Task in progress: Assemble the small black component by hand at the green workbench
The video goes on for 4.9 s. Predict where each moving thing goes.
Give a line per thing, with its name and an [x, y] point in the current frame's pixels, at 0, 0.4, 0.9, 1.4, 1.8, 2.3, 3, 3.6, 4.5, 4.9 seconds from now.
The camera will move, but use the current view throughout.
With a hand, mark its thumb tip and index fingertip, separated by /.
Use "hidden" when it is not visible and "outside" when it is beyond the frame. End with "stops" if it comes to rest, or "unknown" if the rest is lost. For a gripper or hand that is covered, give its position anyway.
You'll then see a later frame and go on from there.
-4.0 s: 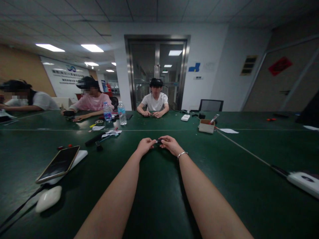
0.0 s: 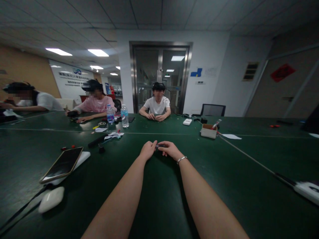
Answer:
left hand: [157, 140]/[155, 151] [157, 141]/[156, 151] [159, 145]/[158, 144] [158, 141]/[157, 148] [158, 144]/[158, 143] [159, 142]/[158, 143] [158, 142]/[156, 149] [158, 141]/[156, 150] [159, 144]/[158, 144] [158, 142]/[156, 148]

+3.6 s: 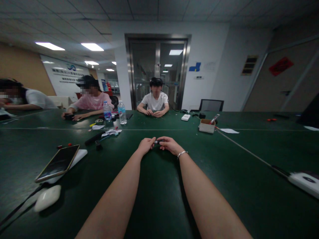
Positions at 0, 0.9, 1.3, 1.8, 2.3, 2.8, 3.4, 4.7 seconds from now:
left hand: [156, 137]/[154, 146] [157, 140]/[156, 140] [156, 138]/[154, 143] [157, 140]/[156, 138] [156, 137]/[155, 143] [157, 140]/[156, 139] [156, 138]/[154, 144] [157, 139]/[156, 140]

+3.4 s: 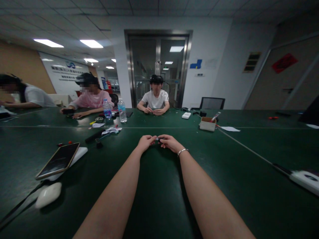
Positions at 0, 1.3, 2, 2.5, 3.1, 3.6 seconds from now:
small black component: [159, 139] [159, 139] [158, 141] [165, 140] [212, 140] [212, 143]
right hand: [160, 141]/[158, 138] [158, 142]/[158, 136] [156, 145]/[157, 141] [162, 143]/[164, 140] [208, 141]/[212, 140] [159, 130]/[158, 132]

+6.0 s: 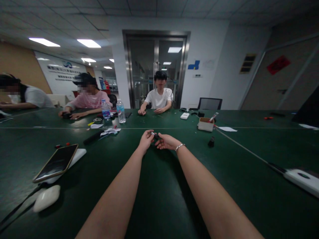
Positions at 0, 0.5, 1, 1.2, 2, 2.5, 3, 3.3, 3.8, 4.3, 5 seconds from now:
left hand: [155, 134]/[154, 131] [156, 137]/[156, 143] [156, 136]/[153, 145] [156, 136]/[153, 145] [158, 140]/[157, 138] stops
right hand: [158, 134]/[155, 139] [159, 141]/[161, 138] [161, 140]/[160, 137] [161, 140]/[160, 137] [161, 136]/[161, 139] stops

